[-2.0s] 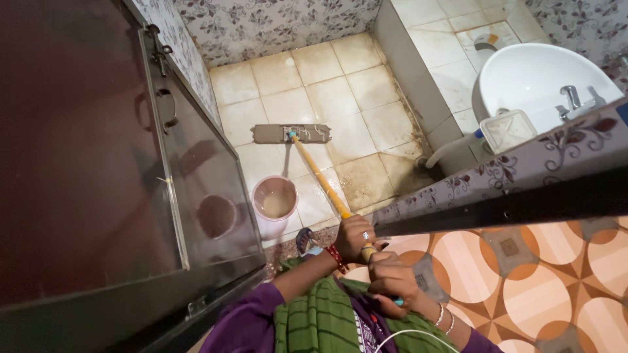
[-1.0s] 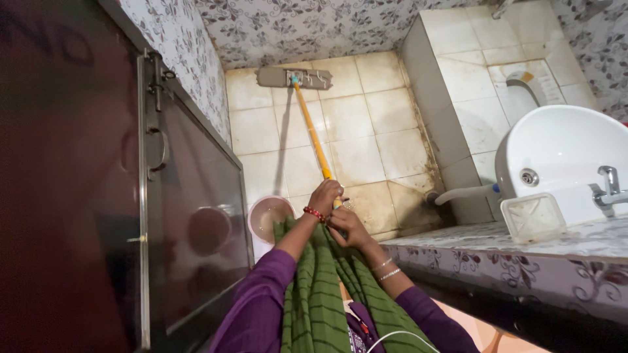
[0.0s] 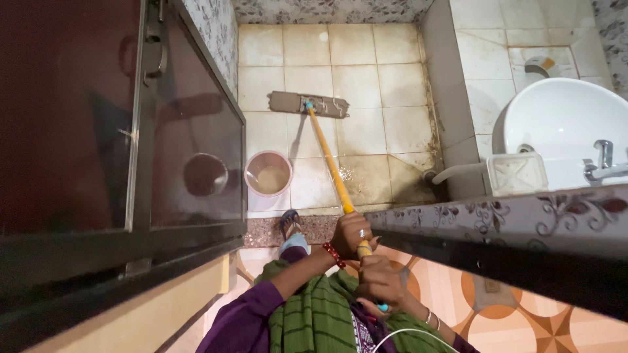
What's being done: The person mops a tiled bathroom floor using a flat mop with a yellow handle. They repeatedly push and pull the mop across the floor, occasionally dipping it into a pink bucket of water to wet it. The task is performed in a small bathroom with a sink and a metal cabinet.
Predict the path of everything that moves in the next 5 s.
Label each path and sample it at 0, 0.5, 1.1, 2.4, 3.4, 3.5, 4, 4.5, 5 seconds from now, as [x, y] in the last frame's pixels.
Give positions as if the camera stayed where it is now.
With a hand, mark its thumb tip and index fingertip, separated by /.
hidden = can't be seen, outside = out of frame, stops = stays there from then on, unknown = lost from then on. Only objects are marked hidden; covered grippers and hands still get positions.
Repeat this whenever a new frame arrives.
flat mop with yellow handle: [331, 163] [307, 66] [304, 90] [304, 69] [323, 164] [330, 182] [342, 149] [320, 47] [311, 82]
left hand: [376, 240]/[362, 240] [336, 140]/[330, 137] [338, 162]/[330, 160] [329, 149]/[322, 148] [360, 234]/[352, 235] [372, 254]/[362, 256] [365, 231]/[355, 229] [337, 125]/[330, 123] [327, 154]/[324, 153]
right hand: [356, 299]/[361, 294] [317, 165]/[318, 160] [316, 186]/[316, 183] [306, 175]/[309, 171] [343, 278]/[344, 277] [353, 310]/[354, 309] [351, 281]/[351, 277] [319, 144]/[322, 143] [309, 175]/[313, 173]

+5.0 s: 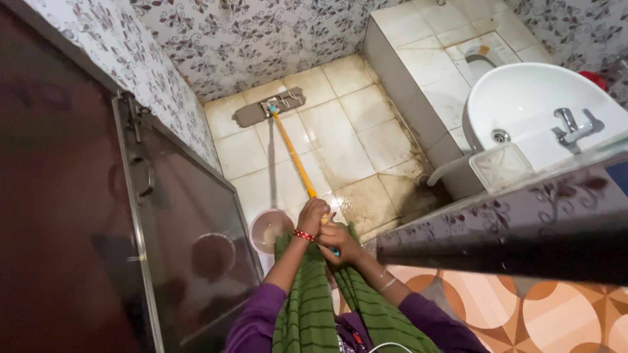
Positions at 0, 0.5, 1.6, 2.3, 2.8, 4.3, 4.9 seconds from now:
flat mop with yellow handle: [293, 154] [354, 274] [268, 128] [321, 262] [306, 247] [299, 235] [305, 238]
left hand: [329, 211]/[326, 212] [417, 332]/[405, 335] [302, 189]/[296, 188] [387, 313]/[377, 315] [370, 306]/[356, 309] [347, 287]/[342, 287] [363, 301]/[351, 305]
right hand: [323, 246]/[326, 244] outside [288, 220]/[290, 216] outside outside [338, 348]/[335, 345] outside

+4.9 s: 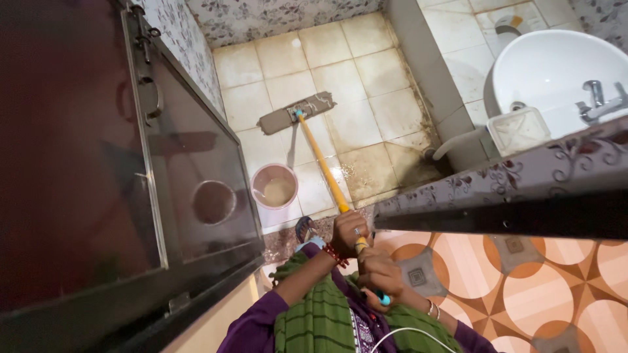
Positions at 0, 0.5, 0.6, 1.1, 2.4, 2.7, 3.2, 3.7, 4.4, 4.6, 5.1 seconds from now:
flat mop with yellow handle: [322, 163] [288, 61] [285, 51] [305, 90] [293, 68] [289, 51] [318, 131] [331, 191] [284, 68] [289, 68] [323, 137]
left hand: [371, 234]/[359, 236] [313, 130]/[311, 127] [309, 121]/[306, 118] [333, 156]/[329, 155] [320, 141]/[314, 140] [310, 130]/[306, 127] [347, 197]/[344, 196] [385, 269]/[370, 265] [309, 141]/[305, 138] [310, 142]/[309, 138] [350, 206]/[348, 203]
right hand: [363, 289]/[360, 282] [295, 155]/[296, 149] [291, 141]/[291, 134] [320, 181]/[317, 176] [300, 163]/[302, 160] [290, 153]/[291, 149] [335, 239]/[340, 235] [371, 333]/[374, 327] [287, 166]/[288, 160] [295, 166]/[296, 160] [337, 243]/[341, 240]

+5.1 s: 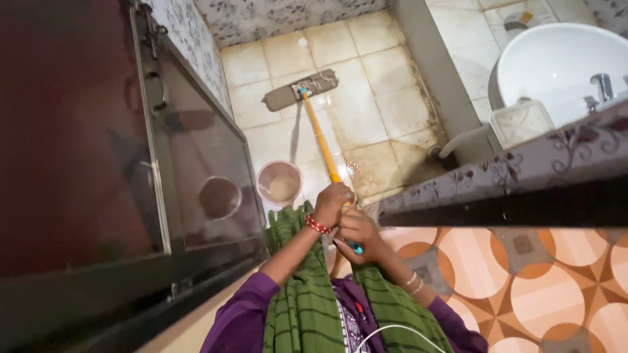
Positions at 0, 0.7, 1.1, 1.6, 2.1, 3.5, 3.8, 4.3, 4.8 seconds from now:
flat mop with yellow handle: [321, 137] [327, 131] [298, 59] [302, 87] [336, 166] [301, 81] [324, 145] [330, 179] [291, 68]
left hand: [351, 206]/[348, 203] [375, 211]/[365, 208] [325, 119]/[327, 120] [325, 156]/[326, 156] [380, 236]/[372, 231] [324, 152]/[326, 151] [367, 211]/[362, 206] [392, 239]/[374, 239] [332, 138]/[327, 136]
right hand: [336, 242]/[340, 239] [368, 247]/[367, 242] [320, 141]/[315, 136] [317, 186]/[314, 178] [372, 282]/[368, 274] [314, 177]/[310, 170] [355, 246]/[356, 236] [377, 299]/[379, 288] [314, 152]/[316, 152]

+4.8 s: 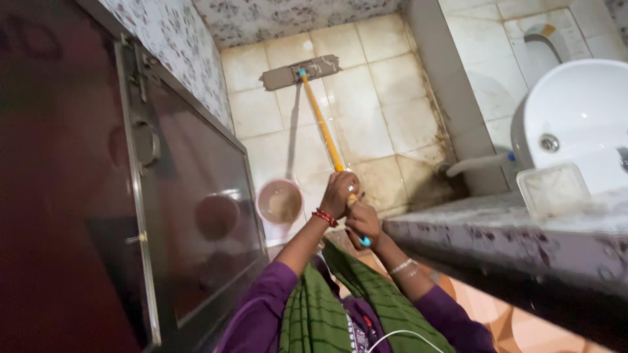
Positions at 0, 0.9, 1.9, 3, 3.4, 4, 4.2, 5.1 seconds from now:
flat mop with yellow handle: [322, 123] [320, 174] [314, 173] [343, 217] [355, 303] [326, 118] [320, 76] [369, 242]
left hand: [360, 195]/[354, 192] [353, 234]/[351, 231] [355, 247]/[344, 243] [388, 287]/[379, 281] outside [366, 186]/[356, 187] [347, 144]/[344, 142] [414, 302]/[404, 297]
right hand: [346, 224]/[347, 224] [337, 278]/[336, 273] [327, 301]/[335, 294] [364, 339]/[375, 335] outside [344, 220]/[350, 221] [333, 170]/[333, 167] outside

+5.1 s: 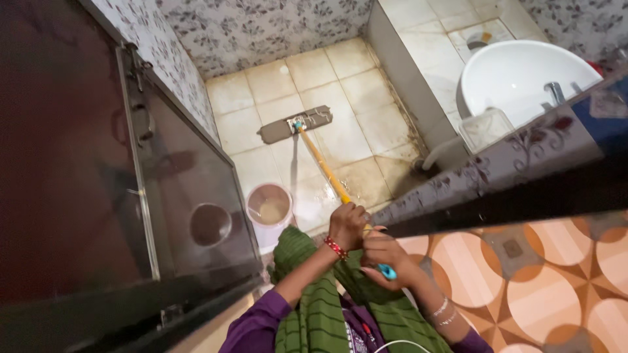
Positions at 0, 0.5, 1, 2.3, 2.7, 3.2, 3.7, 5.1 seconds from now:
flat mop with yellow handle: [324, 166] [331, 183] [296, 65] [338, 176] [343, 101] [345, 4] [351, 61] [366, 157]
left hand: [374, 225]/[364, 222] [396, 248]/[379, 248] [341, 127]/[337, 126] [406, 258]/[396, 250] [388, 173]/[380, 167] [380, 56]/[374, 57] [369, 129]/[363, 129] [443, 208]/[427, 210]
right hand: [363, 271]/[368, 265] [390, 305]/[393, 298] [330, 145]/[334, 141] [387, 302]/[393, 289] [371, 184]/[382, 180] [372, 59]/[370, 51] [365, 153]/[366, 137] [475, 275]/[471, 264]

